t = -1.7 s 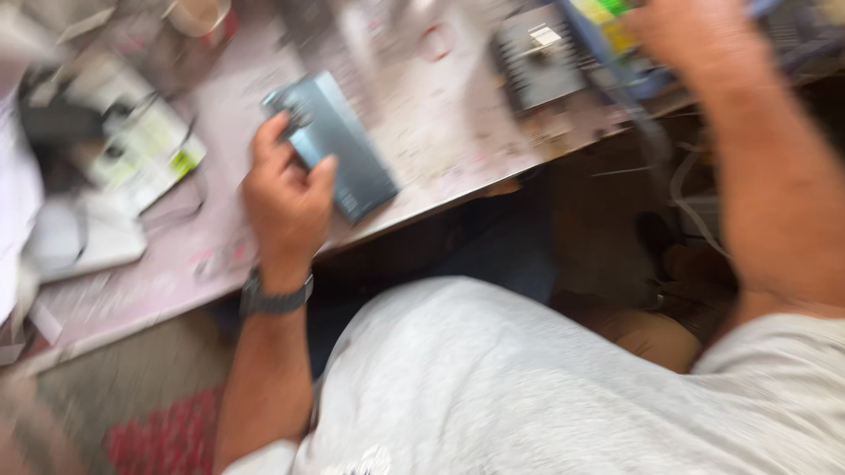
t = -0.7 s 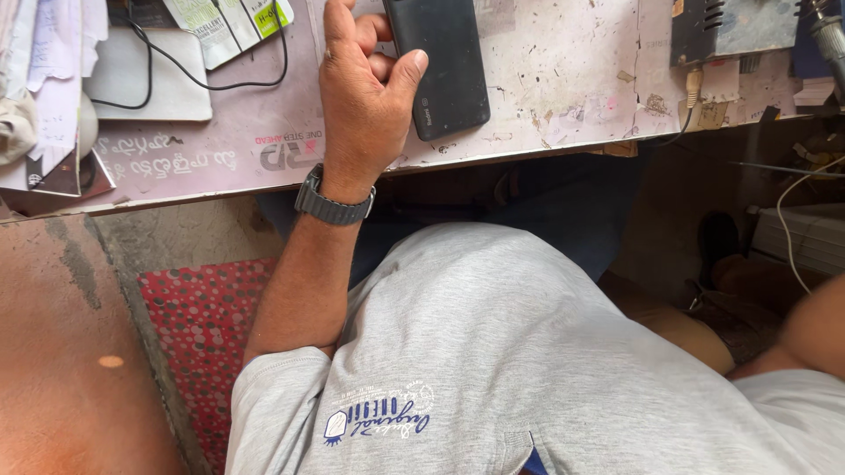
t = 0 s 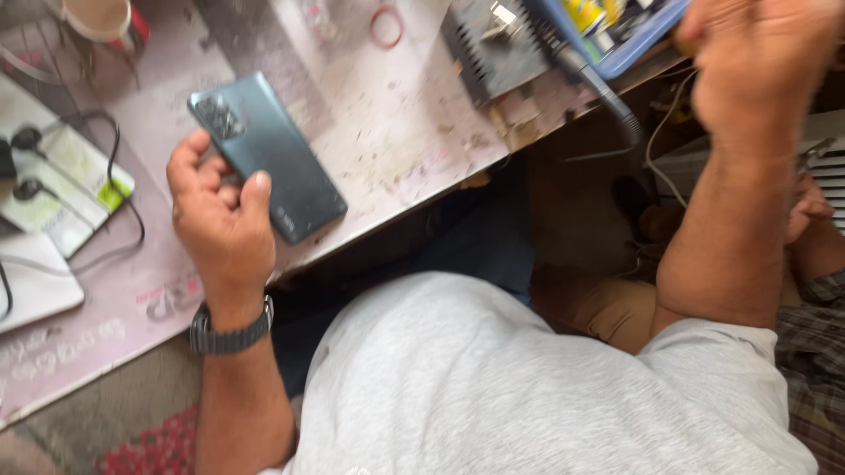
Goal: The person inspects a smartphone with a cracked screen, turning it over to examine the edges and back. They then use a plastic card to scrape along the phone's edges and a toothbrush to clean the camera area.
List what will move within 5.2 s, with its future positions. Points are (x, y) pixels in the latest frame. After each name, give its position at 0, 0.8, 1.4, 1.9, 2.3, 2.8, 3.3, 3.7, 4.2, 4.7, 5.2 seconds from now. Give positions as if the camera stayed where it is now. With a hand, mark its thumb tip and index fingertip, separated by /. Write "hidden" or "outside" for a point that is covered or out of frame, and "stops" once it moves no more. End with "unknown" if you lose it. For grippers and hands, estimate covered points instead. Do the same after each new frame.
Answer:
dark blue smartphone: (269, 156) (262, 165) (253, 174) (260, 173) (261, 172) (257, 174) (260, 177) (282, 148) (286, 144) stops
green-handled tool: (518, 58) outside outside outside outside outside outside outside outside outside hidden
left hand: (259, 175)/(207, 134) (246, 183)/(199, 143) (241, 192)/(195, 159) (247, 185)/(198, 155) (248, 186)/(197, 151) (246, 188)/(197, 156) (252, 193)/(198, 154) (263, 163)/(218, 122) (267, 156)/(219, 115) (284, 152)/(226, 113) (304, 154)/(197, 101)
right hand: outside/(692, 28) (564, 14)/outside outside outside outside outside outside outside outside outside outside

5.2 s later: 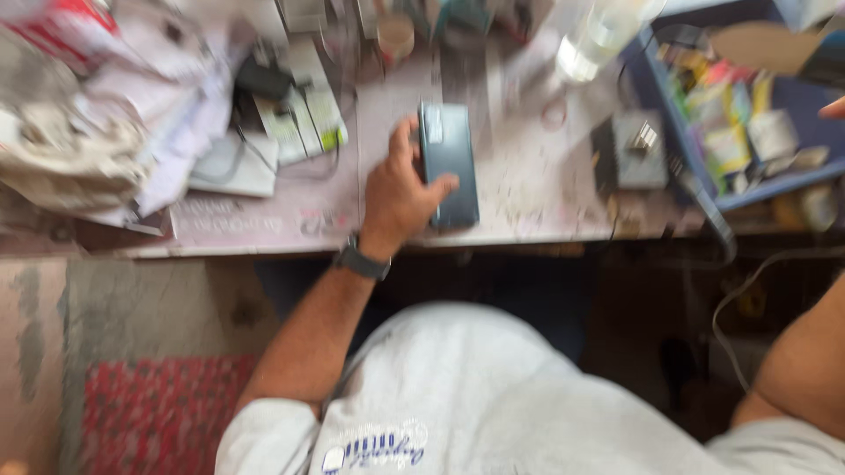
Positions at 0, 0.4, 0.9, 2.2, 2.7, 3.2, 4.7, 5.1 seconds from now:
dark blue smartphone: (449, 165) (443, 177) (433, 177) (431, 179) (431, 178) (432, 175) (433, 170) (435, 164)
metal pry card with blue-black handle: (786, 50) (549, 191) (530, 186) (545, 198) (539, 199) (545, 193) (503, 171) (497, 172)
left hand: (454, 179)/(410, 116) (441, 181)/(428, 144) (424, 171)/(414, 151) (423, 182)/(409, 147) (423, 180)/(406, 143) (423, 175)/(404, 143) (448, 178)/(447, 155) (448, 169)/(448, 156)
right hand: (761, 74)/(767, 61) (562, 181)/(565, 181) (494, 195)/(501, 197) (504, 204)/(512, 203) (502, 204)/(512, 199) (507, 197)/(518, 192) (500, 190)/(490, 188) (499, 189)/(487, 190)

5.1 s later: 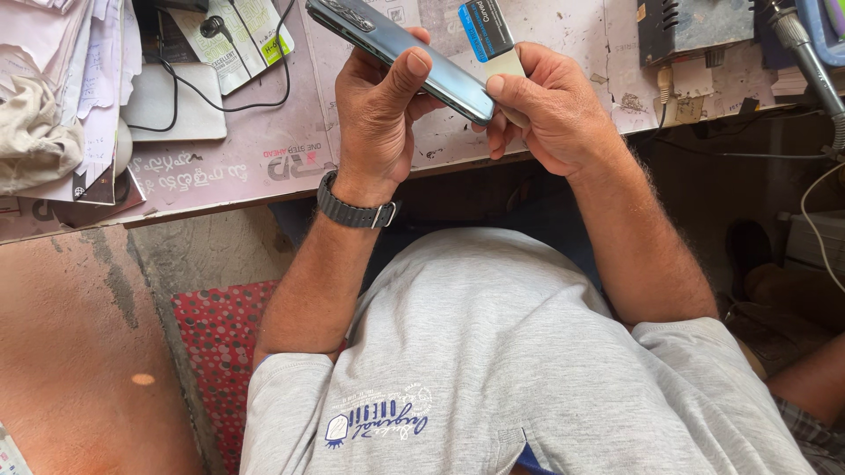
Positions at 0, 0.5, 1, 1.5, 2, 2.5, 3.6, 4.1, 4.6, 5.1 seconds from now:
dark blue smartphone: (403, 55) (402, 53) (440, 64) (436, 116) (414, 68) (428, 66) (434, 66) (429, 65) stops
metal pry card with blue-black handle: (494, 50) (510, 34) outside (503, 5) outside outside (602, 44) (598, 18) (594, 19) (594, 9)
left hand: (417, 62)/(423, 39) (438, 83)/(411, 23) (256, 85)/(404, 84) (452, 103)/(484, 60) (444, 55)/(449, 24) (459, 65)/(457, 33) (467, 64)/(465, 35) (465, 56)/(458, 27) (464, 56)/(455, 29) (461, 49)/(450, 24)
right hand: (497, 76)/(484, 79) (507, 64)/(497, 66) (552, 22)/(566, 18) (488, 34)/(486, 23) outside (535, 12)/outside (530, 23)/outside (523, 15)/outside stops

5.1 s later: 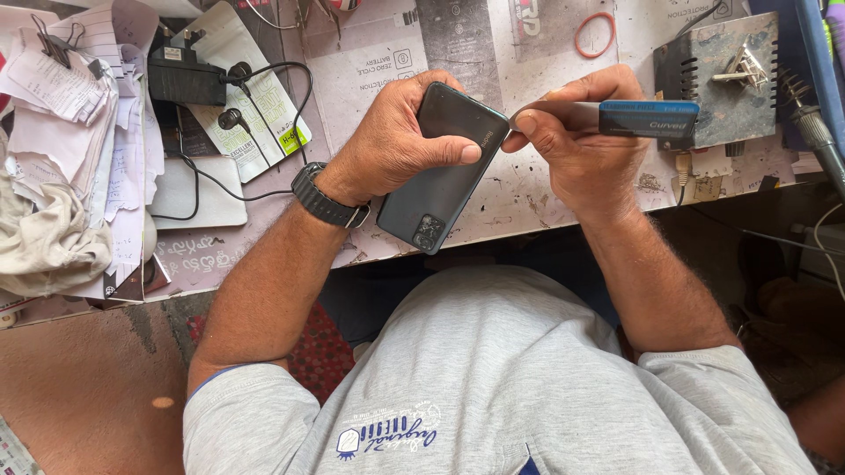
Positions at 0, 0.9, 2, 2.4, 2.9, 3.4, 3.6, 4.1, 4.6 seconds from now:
dark blue smartphone: (442, 169) (439, 174) (436, 167) (438, 168) (430, 166) stops
metal pry card with blue-black handle: (605, 117) (601, 121) (598, 107) (593, 105) (585, 111) (577, 124) (579, 122) (579, 120) (585, 110)
left hand: (476, 156)/(464, 124) (476, 168)/(468, 128) (475, 155)/(463, 119) (469, 141)/(461, 110) (466, 147)/(458, 110) (464, 165)/(454, 124) (465, 167)/(454, 125) (466, 169)/(455, 127) (466, 155)/(454, 120)
right hand: (531, 114)/(562, 97) (527, 124)/(554, 109) (541, 114)/(539, 125) (534, 107)/(518, 124) (528, 113)/(510, 126) (521, 125)/(515, 147) (523, 126)/(520, 148) (524, 125)/(515, 143) (522, 119)/(519, 139)

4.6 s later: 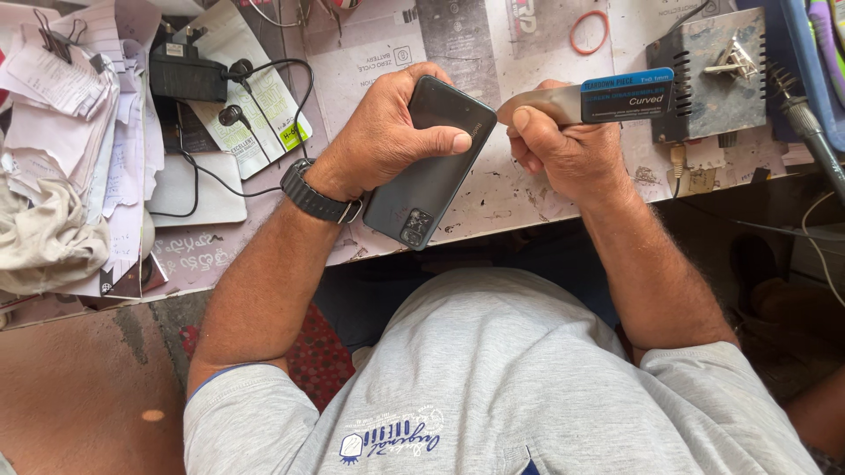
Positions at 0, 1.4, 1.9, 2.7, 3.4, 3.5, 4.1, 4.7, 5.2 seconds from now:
metal pry card with blue-black handle: (585, 102) (583, 116) (580, 113) (606, 91) (596, 114) (596, 112) (592, 108) (589, 110) (566, 104)
left hand: (469, 146)/(456, 113) (465, 160)/(457, 119) (468, 164)/(462, 122) (463, 140)/(448, 107) (468, 156)/(461, 119) (468, 156)/(461, 119) (470, 159)/(463, 121) (474, 160)/(462, 120) (461, 159)/(454, 117)
right hand: (523, 112)/(519, 133) (518, 123)/(511, 147) (515, 127)/(512, 151) (532, 116)/(526, 138) (518, 127)/(512, 148) (518, 127)/(511, 148) (514, 128)/(510, 146) (513, 128)/(510, 147) (496, 125)/(498, 145)

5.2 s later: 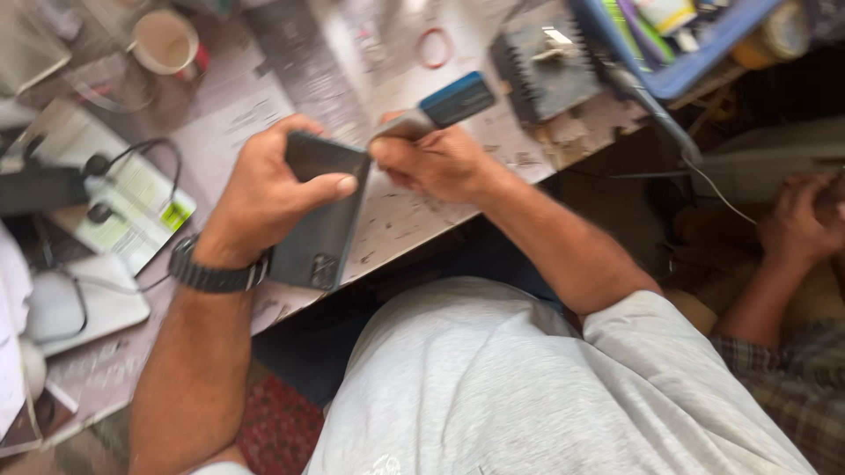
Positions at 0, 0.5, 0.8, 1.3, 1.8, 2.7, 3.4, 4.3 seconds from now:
dark blue smartphone: (319, 211) (320, 212) (320, 214) (319, 219) (320, 220) (317, 202) (300, 174) (281, 176)
metal pry card with blue-black handle: (430, 112) (431, 108) (429, 108) (427, 108) (416, 106) (410, 93) (416, 104) (417, 124)
left hand: (351, 187)/(334, 150) (352, 187)/(336, 155) (359, 193)/(338, 156) (360, 205)/(347, 164) (361, 205)/(349, 164) (371, 198)/(310, 110) (356, 175)/(293, 88) (333, 188)/(299, 118)
right hand: (374, 147)/(384, 164) (378, 146)/(386, 159) (380, 150)/(389, 167) (384, 161)/(391, 174) (383, 161)/(390, 176) (376, 122)/(377, 138) (372, 130)/(375, 144) (374, 159)/(394, 179)

